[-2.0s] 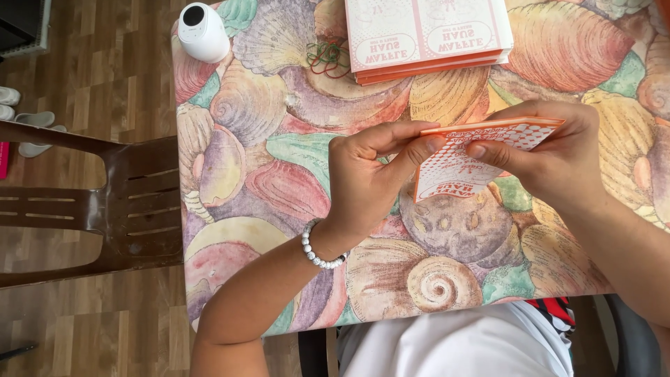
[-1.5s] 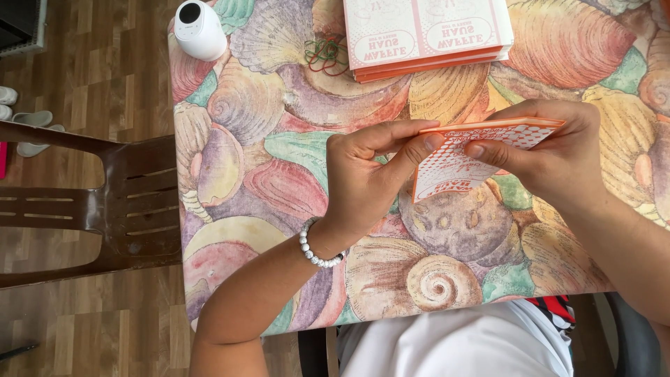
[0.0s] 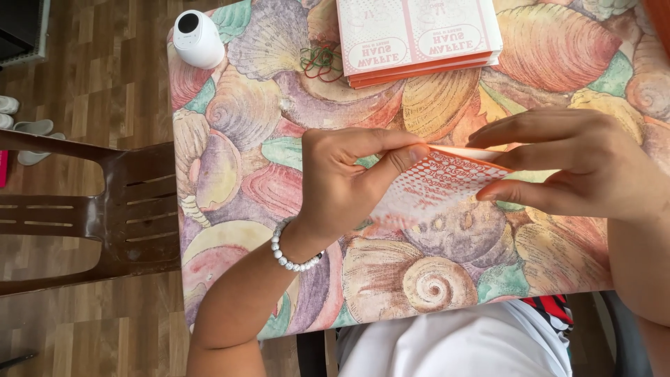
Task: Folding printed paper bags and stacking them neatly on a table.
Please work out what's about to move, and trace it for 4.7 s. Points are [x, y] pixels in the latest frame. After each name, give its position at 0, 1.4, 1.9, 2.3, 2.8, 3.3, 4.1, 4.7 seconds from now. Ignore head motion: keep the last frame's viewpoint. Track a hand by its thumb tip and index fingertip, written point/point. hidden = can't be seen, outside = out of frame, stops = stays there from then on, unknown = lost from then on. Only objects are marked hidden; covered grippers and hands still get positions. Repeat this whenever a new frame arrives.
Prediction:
folded orange-and-white paper bag: [434, 183] [443, 169] [483, 147] stops
left hand: [422, 147]/[418, 139] [402, 126]/[399, 126] [416, 146]/[417, 143] [430, 168]/[440, 137] [431, 174]/[440, 131] [433, 178]/[441, 133] [435, 178]/[442, 131] [436, 181]/[444, 128]
right hand: [487, 200]/[487, 170] [403, 167]/[422, 143] [447, 184]/[444, 181] [460, 192]/[444, 184] [468, 188]/[447, 182] [502, 201]/[490, 182] [519, 198]/[496, 182] [504, 162]/[484, 136]

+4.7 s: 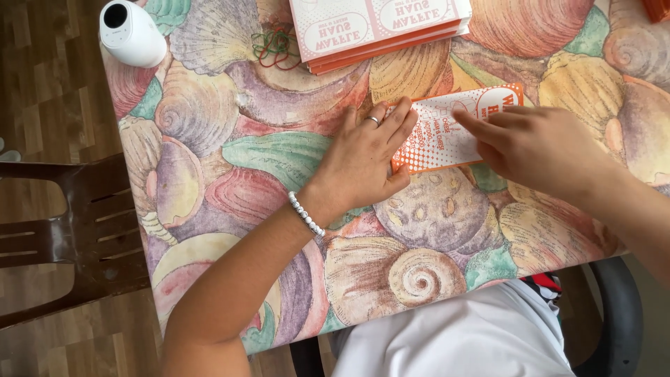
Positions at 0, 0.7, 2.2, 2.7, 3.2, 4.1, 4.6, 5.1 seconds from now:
folded orange-and-white paper bag: [455, 129] [451, 128] [505, 129] [657, 85] outside outside outside outside
left hand: [409, 168]/[413, 110] [406, 170]/[413, 111] [415, 172]/[424, 113] [407, 157]/[415, 106] [408, 153]/[417, 105] [406, 155]/[415, 106] [404, 149]/[408, 98] [344, 51]/[343, 27]
right hand: [479, 141]/[456, 115] [534, 93]/[527, 97] [535, 91]/[530, 79] unknown

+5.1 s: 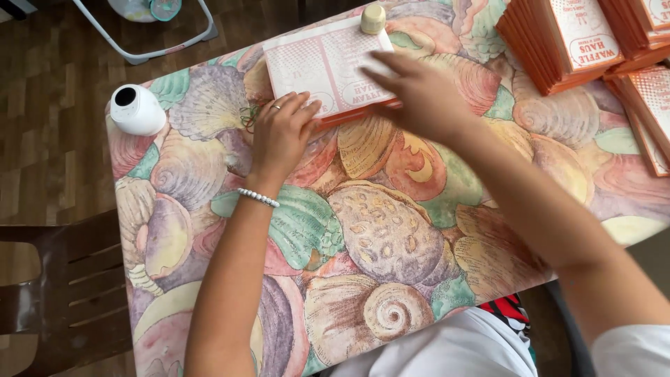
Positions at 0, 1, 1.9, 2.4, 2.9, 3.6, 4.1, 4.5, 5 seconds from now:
left hand: [320, 120]/[319, 102] [303, 102]/[273, 79] [307, 110]/[296, 113] [303, 105]/[294, 110] [301, 104]/[262, 88] [285, 107]/[272, 90] [290, 122]/[290, 117] [292, 116]/[293, 116] [291, 108]/[294, 106]
right hand: [370, 109]/[360, 67] [323, 108]/[325, 102] [322, 119]/[318, 114] [316, 114]/[316, 112] [314, 104]/[318, 101] [312, 113]/[312, 111] [319, 89]/[322, 87] [313, 111]/[309, 109] [312, 112]/[308, 95]

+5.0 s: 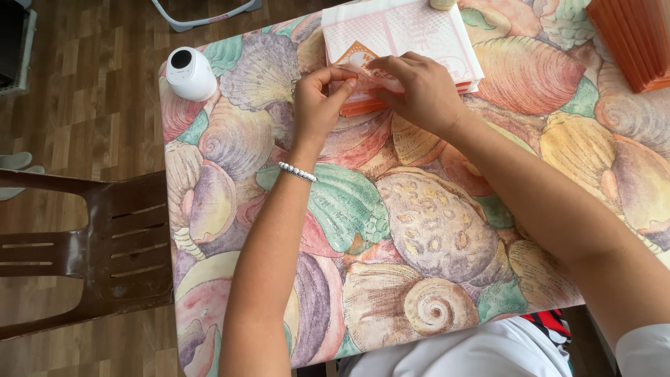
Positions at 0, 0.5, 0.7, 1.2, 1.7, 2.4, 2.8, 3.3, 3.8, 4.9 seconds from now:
batch of unfolded printed paper sheets: [398, 44] [397, 46] [396, 42] [396, 46] [392, 69] [396, 58] [421, 83] [430, 82] stops
small cream-colored bottle: [443, 3] [443, 3] [443, 3] [443, 3] [446, 19] [447, 8] outside outside outside hidden
left hand: [355, 80]/[358, 78] [355, 76]/[347, 83] [372, 103]/[374, 88] [371, 95]/[380, 88] [321, 61]/[316, 63] [332, 52]/[329, 53] [357, 90]/[357, 76] [356, 95]/[357, 97] [361, 99]/[362, 97] [361, 107]/[364, 105]
right hand: [374, 86]/[373, 68] [384, 79]/[377, 41] [388, 81]/[390, 78] [385, 89]/[388, 87] [430, 25]/[436, 15] [433, 55]/[458, 8] [471, 86]/[498, 20] [477, 89]/[491, 61] [478, 92]/[494, 64] [481, 94]/[487, 77]

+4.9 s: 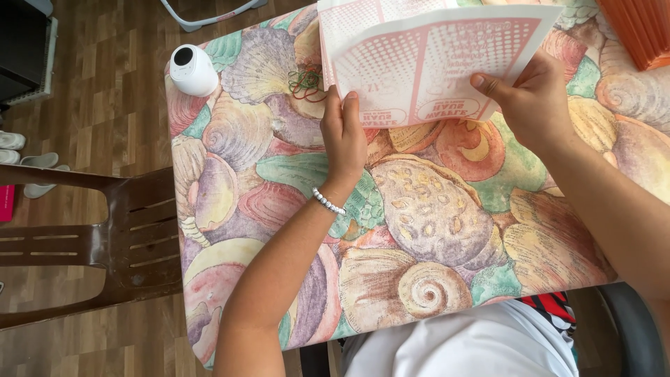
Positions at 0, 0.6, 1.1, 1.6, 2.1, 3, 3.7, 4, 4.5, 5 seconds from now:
batch of unfolded printed paper sheets: [421, 71] [422, 76] [422, 74] [423, 85] [449, 143] [444, 198] stops
left hand: [351, 96]/[355, 94] [350, 96]/[354, 91] [351, 97]/[347, 77] [353, 98]/[356, 99] [369, 156]/[378, 156] [374, 155]/[378, 151] [370, 158]/[378, 153] [380, 156]/[377, 159] [384, 155]/[369, 172] [365, 156]/[364, 167]
right hand: [472, 78]/[478, 61] [471, 79]/[480, 65] [470, 80]/[477, 72] [415, 75]/[445, 2] [440, 71]/[444, 85] [420, 141]/[419, 144] [438, 151]/[415, 145] [433, 157]/[415, 151] [436, 157]/[404, 152] [433, 161]/[396, 154]

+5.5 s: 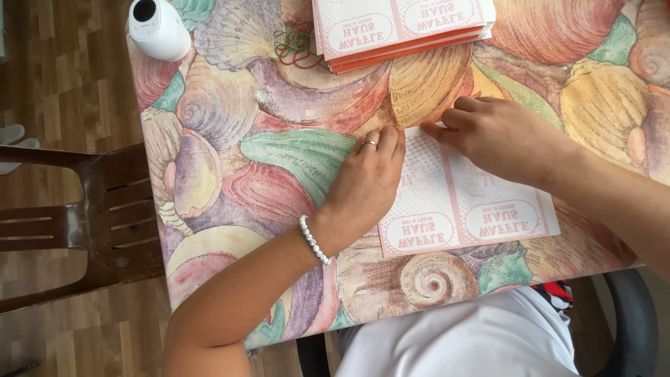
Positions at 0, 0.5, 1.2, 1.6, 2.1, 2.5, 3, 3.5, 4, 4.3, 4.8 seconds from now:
batch of unfolded printed paper sheets: [453, 184] [451, 184] [451, 183] [450, 182] [452, 184] [454, 184] [451, 184] [454, 185] [504, 104] [491, 101] [491, 171]
left hand: [389, 157]/[399, 130] [402, 155]/[407, 148] [412, 148]/[442, 120] [422, 152]/[428, 134] [432, 140]/[457, 121] [380, 154]/[401, 130] [379, 142]/[395, 137] [464, 159]/[457, 127] [437, 120]/[418, 134] [427, 121]/[426, 123] [442, 194]/[415, 190]
right hand: [462, 132]/[427, 126] [487, 128]/[467, 120] [501, 123]/[478, 121] [490, 123]/[503, 129] [524, 108]/[501, 103] [520, 120]/[508, 128] [516, 120]/[503, 122] [538, 85]/[529, 74] outside [534, 69]/outside [415, 58]/[419, 59]

